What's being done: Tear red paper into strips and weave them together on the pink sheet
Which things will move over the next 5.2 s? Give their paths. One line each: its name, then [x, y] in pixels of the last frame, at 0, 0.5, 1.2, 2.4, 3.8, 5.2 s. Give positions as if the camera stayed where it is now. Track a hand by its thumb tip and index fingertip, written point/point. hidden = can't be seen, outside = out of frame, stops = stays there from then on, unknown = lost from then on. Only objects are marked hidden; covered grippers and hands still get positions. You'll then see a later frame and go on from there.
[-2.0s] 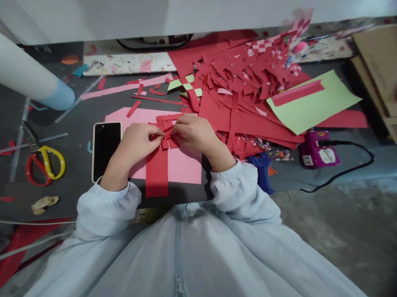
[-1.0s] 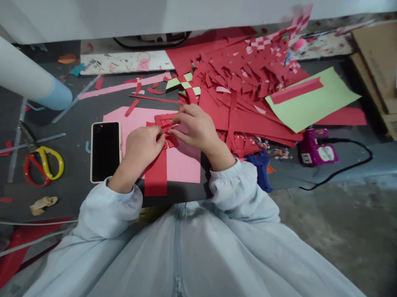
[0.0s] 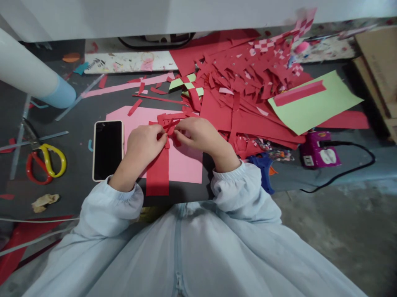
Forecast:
left hand: [164, 134]/[162, 137] [169, 141]/[166, 143] [167, 136]/[164, 139] [166, 138]/[163, 141] [164, 140]/[164, 141] [163, 143]/[158, 139]
right hand: [176, 133]/[177, 139] [180, 118]/[180, 125] [176, 130]/[178, 134] [181, 135]/[180, 136] [183, 137]/[182, 137] [187, 131]/[185, 129]

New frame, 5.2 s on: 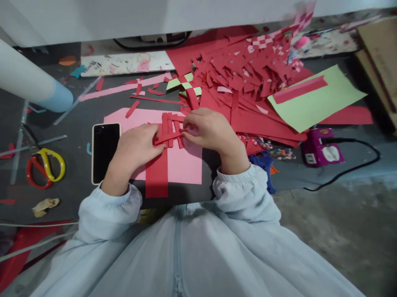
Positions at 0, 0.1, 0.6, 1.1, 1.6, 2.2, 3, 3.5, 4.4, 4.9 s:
narrow folded red paper strip: [169, 137] [168, 137] [170, 135] [170, 135] [173, 136] [173, 130] [171, 128] [175, 129] [172, 140] [167, 137]
left hand: [162, 145]/[156, 141] [159, 145]/[154, 140] [157, 140]/[155, 139] [161, 142]/[162, 132] [161, 140]/[162, 142] [167, 137]/[161, 140] [164, 135]/[160, 140] [166, 138]/[161, 143] [157, 143]/[159, 146] [160, 141]/[156, 136]
right hand: [186, 131]/[184, 130] [186, 133]/[183, 130] [184, 139]/[182, 130] [184, 137]/[181, 132] [184, 136]/[183, 135] [178, 125]/[177, 129] [175, 145]/[176, 140] [183, 122]/[181, 125] [177, 139]/[177, 143] [175, 146]/[174, 147]

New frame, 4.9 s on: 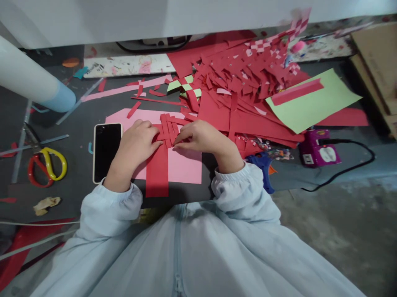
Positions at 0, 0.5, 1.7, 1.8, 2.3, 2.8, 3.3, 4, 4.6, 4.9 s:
left hand: [160, 141]/[157, 136] [160, 139]/[156, 138] [159, 135]/[157, 133] [159, 135]/[158, 131] [162, 137]/[162, 126] [161, 132]/[159, 132] [160, 128]/[159, 124] [166, 144]/[173, 144] stops
right hand: [175, 146]/[175, 147] [177, 150]/[174, 147] [173, 145]/[167, 142] [173, 146]/[168, 144] [172, 145]/[166, 142] [172, 145]/[169, 143] [172, 144]/[169, 143] [182, 121]/[181, 119] [181, 128]/[180, 124] [183, 126]/[183, 128]

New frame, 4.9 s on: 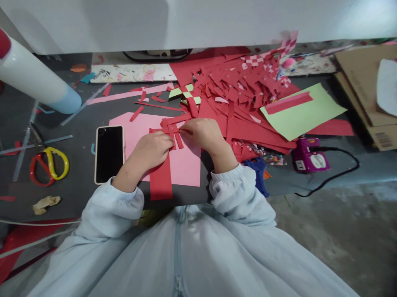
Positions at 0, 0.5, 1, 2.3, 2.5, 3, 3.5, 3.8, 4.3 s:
woven red paper strips: [172, 129] [173, 129] [172, 130] [171, 131] [171, 131] [166, 131] [165, 130] [168, 129] [166, 119]
left hand: [167, 147]/[172, 148] [166, 145]/[170, 146] [159, 137]/[162, 138] [161, 130]/[161, 132] [160, 126]/[159, 137] [162, 124]/[162, 127] [168, 132]/[167, 127] [164, 129]/[165, 124] [160, 122]/[158, 116]
right hand: [183, 130]/[183, 132] [185, 129]/[185, 132] [181, 134]/[182, 128] [178, 133]/[177, 129] [177, 133]/[175, 129] [172, 134]/[170, 131] [169, 137]/[168, 131] [184, 123]/[187, 135] [168, 130]/[177, 141]

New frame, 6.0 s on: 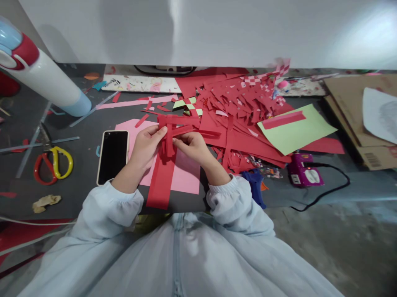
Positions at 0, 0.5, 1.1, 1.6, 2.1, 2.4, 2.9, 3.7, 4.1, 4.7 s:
woven red paper strips: [172, 130] [173, 132] [175, 130] [177, 131] [180, 131] [175, 137] [176, 136] [176, 134] [173, 138] [176, 135]
left hand: [173, 129]/[170, 130] [178, 137]/[175, 132] [181, 137]/[180, 144] [181, 137]/[179, 147] [183, 139]/[179, 149] [181, 142]/[177, 136] [180, 140]/[175, 137] [179, 140]/[173, 135] [182, 144]/[177, 135] [183, 141]/[179, 139]
right hand: [168, 140]/[173, 147] [181, 128]/[183, 133] [191, 119]/[193, 130] [189, 121]/[188, 135] [191, 119]/[194, 134] [184, 125]/[186, 137] [186, 124]/[188, 137] [186, 123]/[187, 135] [181, 128]/[183, 139] [187, 123]/[188, 136]

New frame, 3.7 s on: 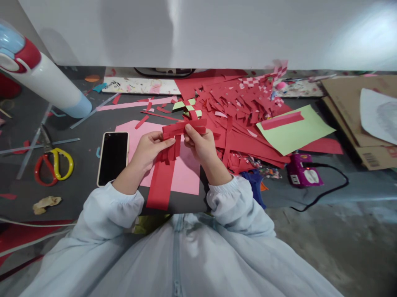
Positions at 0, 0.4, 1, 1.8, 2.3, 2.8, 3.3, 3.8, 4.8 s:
woven red paper strips: [176, 135] [173, 139] [176, 136] [178, 136] [175, 147] [169, 143] [167, 143] [171, 142] [175, 139]
narrow folded red paper strip: hidden hidden hidden hidden hidden [198, 132] [200, 137] [190, 156] [184, 163]
left hand: [178, 141]/[173, 136] [182, 145]/[177, 136] [182, 142]/[178, 140] [180, 137]/[177, 144] [168, 140]/[167, 137] [158, 139]/[158, 131] [152, 140]/[157, 138] [157, 142]/[160, 139] [172, 159]/[174, 148]
right hand: [186, 124]/[187, 136] [181, 129]/[182, 140] [186, 125]/[188, 137] [187, 123]/[189, 136] [181, 127]/[187, 143] [195, 134]/[197, 131] [201, 126]/[199, 127] [189, 157]/[190, 159] [186, 165]/[186, 169]

